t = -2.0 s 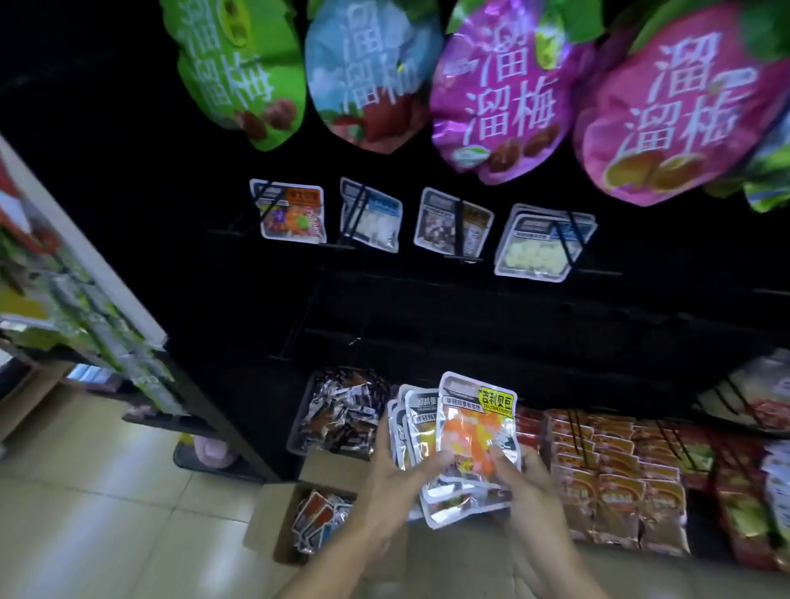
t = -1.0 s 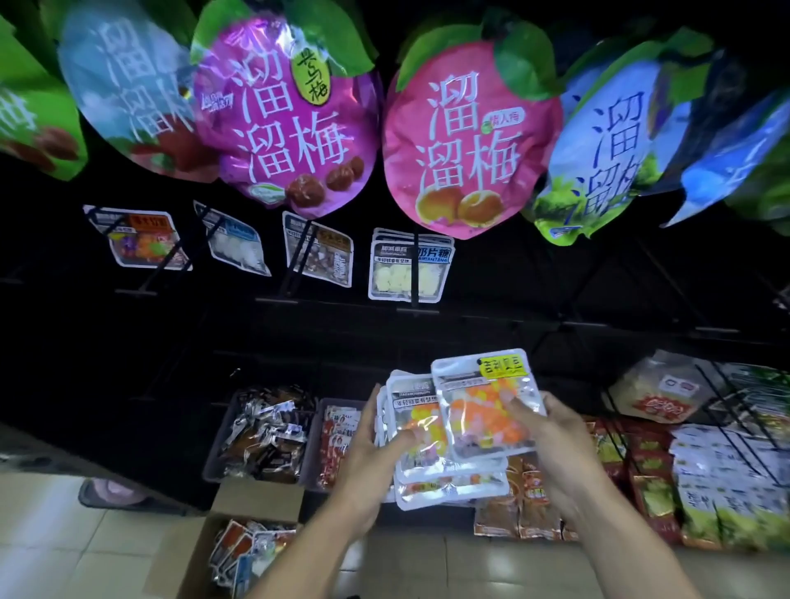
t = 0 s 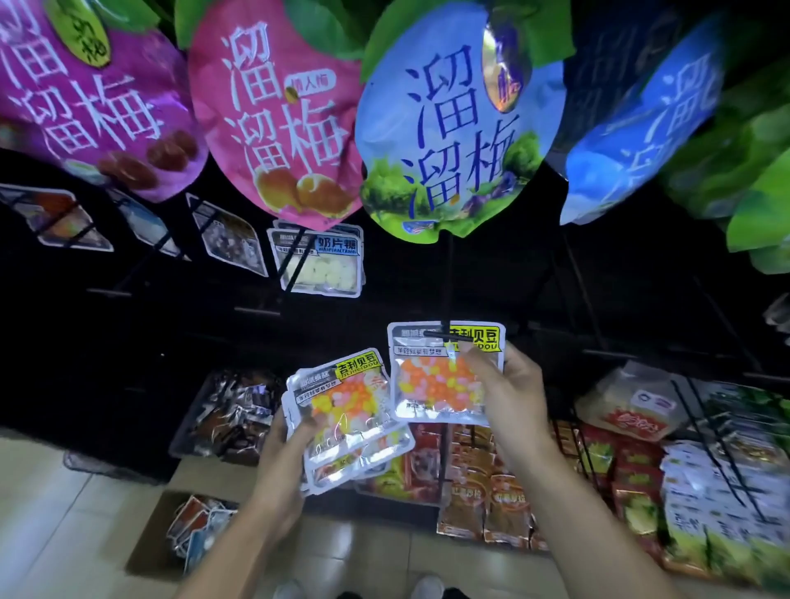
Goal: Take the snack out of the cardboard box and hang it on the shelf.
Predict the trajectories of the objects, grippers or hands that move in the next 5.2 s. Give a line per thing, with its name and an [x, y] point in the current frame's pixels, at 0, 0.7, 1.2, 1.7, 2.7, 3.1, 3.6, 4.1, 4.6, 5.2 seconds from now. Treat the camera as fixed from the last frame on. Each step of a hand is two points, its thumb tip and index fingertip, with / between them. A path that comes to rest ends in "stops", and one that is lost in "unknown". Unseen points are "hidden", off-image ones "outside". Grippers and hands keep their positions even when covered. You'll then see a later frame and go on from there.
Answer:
yellow-label jelly bean packet: [444, 371] [435, 297] [420, 249] stops
yellow-label jelly bean packet: [346, 405] [339, 386] [372, 357] [408, 373] [438, 365] [444, 365] [444, 316] [437, 273] stops
yellow-label jelly bean packet: hidden hidden hidden [347, 396] [351, 409] [357, 410] [360, 410] [360, 392] [417, 388] [434, 358]
left hand: [338, 416]/[329, 394] [326, 395]/[321, 383] [354, 365]/[344, 337] [367, 378]/[364, 352] [343, 406]/[338, 388] [348, 406]/[341, 386] [351, 406]/[342, 387] [345, 390]/[336, 367] [373, 378]/[368, 357] [358, 381]/[351, 366]
right hand: [461, 345]/[453, 346] [462, 292]/[453, 296] [464, 291]/[483, 293] [425, 367]/[439, 353] [455, 352]/[447, 338] [463, 351]/[455, 337] [461, 303]/[453, 299] [470, 304]/[484, 311] [434, 366]/[433, 355] [463, 344]/[454, 339]

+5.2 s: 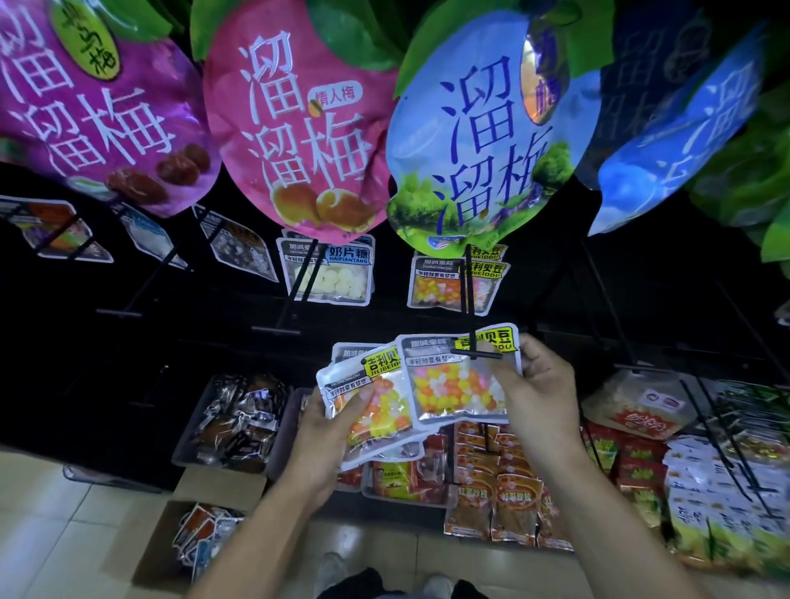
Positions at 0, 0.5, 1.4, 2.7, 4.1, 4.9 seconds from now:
yellow-label jelly bean packet: [459, 374] [465, 382] [461, 289] [455, 285] hidden hidden
yellow-label jelly bean packet: [373, 403] [375, 403] [367, 396] [470, 382] [462, 289] [462, 289]
pink-label gummy worm packet: hidden [354, 354] [349, 347] [375, 394] [365, 398] [391, 450]
left hand: [375, 395]/[366, 378] [374, 397]/[367, 378] [361, 394]/[353, 374] [371, 394]/[360, 373] [358, 399]/[341, 378] [331, 456]/[334, 438]
right hand: [485, 356]/[476, 352] [499, 357]/[489, 356] [491, 273]/[497, 276] [505, 351]/[498, 362] [479, 321]/[497, 320] [420, 430]/[424, 425]

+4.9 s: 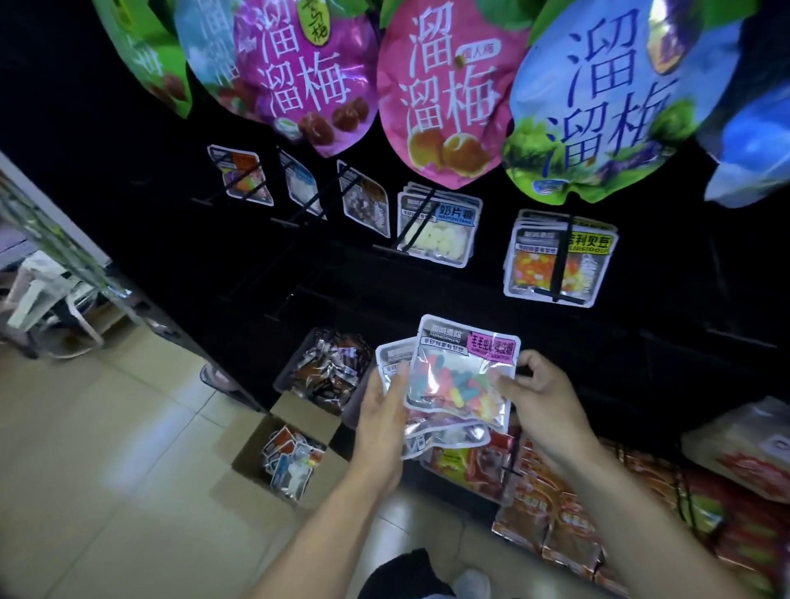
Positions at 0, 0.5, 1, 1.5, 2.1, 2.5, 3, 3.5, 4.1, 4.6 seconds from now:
pink-label gummy worm packet: [462, 372] [678, 436] outside outside [744, 308] [698, 267] [764, 253] stops
pink-label gummy worm packet: [401, 389] [510, 425] [576, 413] [545, 422] [532, 379] [546, 373] [628, 380] [691, 347] [696, 355] [699, 355]
blue-label white candy packet: hidden [514, 491] [580, 477] [563, 483] [542, 437] [553, 434] [549, 360] [563, 384] [565, 387] [557, 389]
left hand: [410, 367]/[414, 359] [502, 429]/[498, 406] [565, 415]/[557, 395] [533, 422]/[521, 400] [521, 383]/[513, 365] [533, 375]/[525, 353] [593, 372]/[575, 347] [551, 363]/[546, 345] [553, 370]/[549, 350] [545, 373]/[540, 351]
right hand: [490, 370]/[494, 368] [698, 420]/[687, 416] [745, 353]/[736, 353] [737, 354]/[730, 361] [727, 303]/[717, 308] [720, 285]/[711, 281] [641, 363]/[646, 355] [726, 349]/[719, 330] [721, 351]/[714, 348] [727, 354]/[722, 349]

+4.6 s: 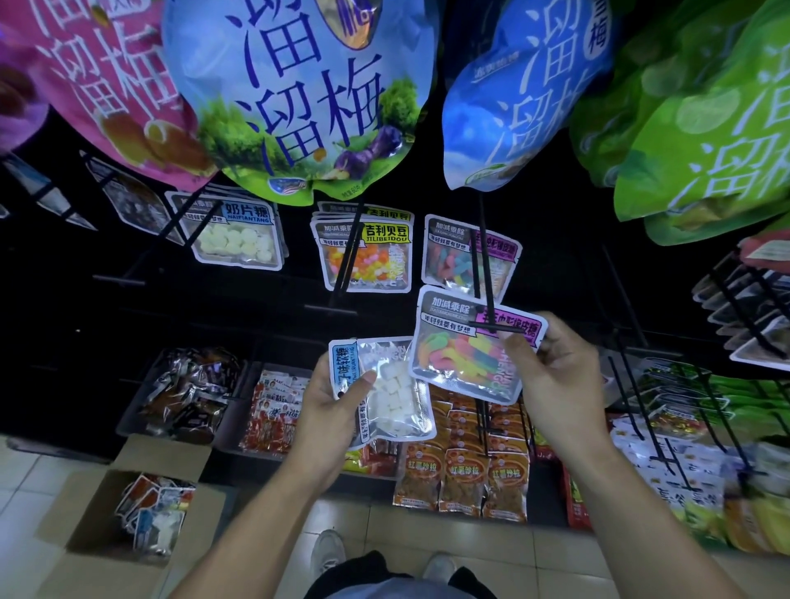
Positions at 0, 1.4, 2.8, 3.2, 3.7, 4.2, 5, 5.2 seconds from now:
pink-label gummy worm packet: [474, 345] [462, 267] hidden hidden hidden hidden hidden hidden
blue-label white candy packet: [383, 389] [347, 445] outside outside outside outside [26, 189] [27, 189]
left hand: [368, 376]/[364, 352] [338, 412]/[340, 388] outside outside outside outside outside outside
right hand: [506, 332]/[497, 331] [330, 401]/[328, 382] outside outside outside outside/[16, 234] [61, 183]/[85, 190] [67, 238]/[88, 234]

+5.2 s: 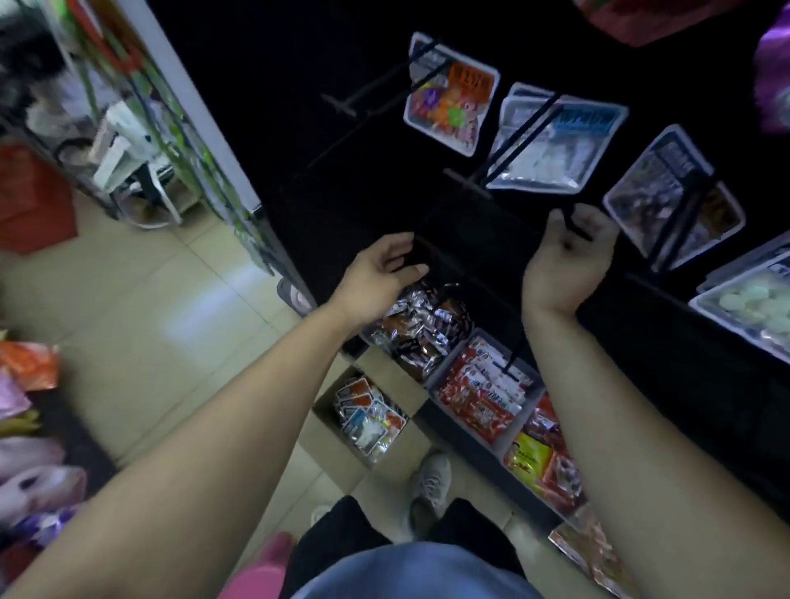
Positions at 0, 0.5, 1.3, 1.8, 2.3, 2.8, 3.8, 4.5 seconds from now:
bunch of orange-label fruit chew packets: [354, 395] [354, 395] [354, 395] [352, 415] [355, 392] [350, 413] [347, 444] [335, 444]
left hand: [423, 272]/[410, 241] [331, 455]/[329, 436] [352, 441]/[345, 415] [347, 443]/[338, 411] [344, 403]/[329, 373] [330, 405]/[327, 400] [343, 438]/[337, 422] [331, 447]/[325, 435]
right hand: [561, 216]/[573, 215] [365, 441]/[362, 429] [344, 412]/[365, 398] [358, 409]/[358, 405] [359, 387]/[356, 381] [361, 382]/[362, 379] [324, 427]/[319, 413] [354, 408]/[349, 402]

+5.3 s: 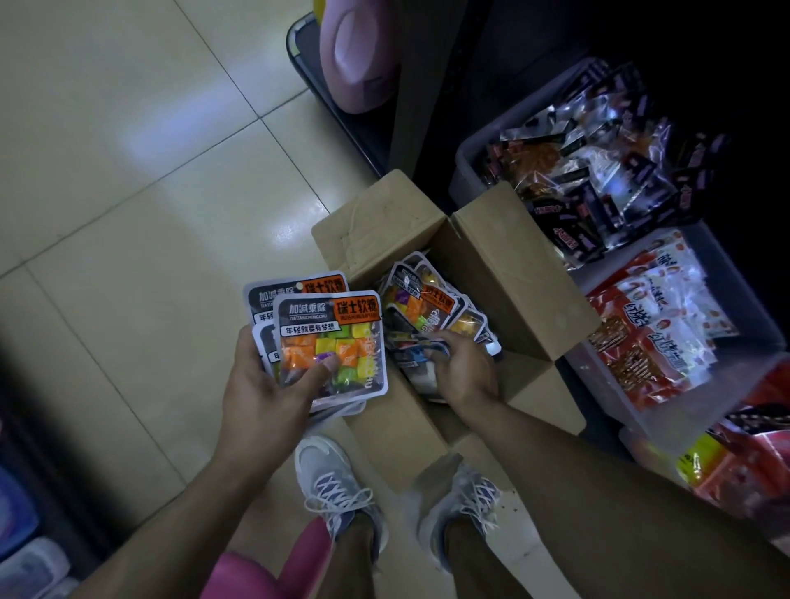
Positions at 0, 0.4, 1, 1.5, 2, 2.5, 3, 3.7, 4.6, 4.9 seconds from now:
blue-label white candy packet: [420, 363] [636, 396] hidden hidden hidden hidden hidden hidden hidden hidden
bunch of orange-label fruit chew packets: [323, 346] [308, 292] hidden hidden hidden hidden hidden hidden hidden hidden
pair of orange-label fruit chew packets: [415, 304] [719, 214] hidden hidden hidden hidden hidden hidden hidden hidden
left hand: [328, 364]/[299, 333] [322, 321]/[281, 277] unknown
right hand: [431, 350]/[427, 337] [671, 326]/[662, 325] unknown

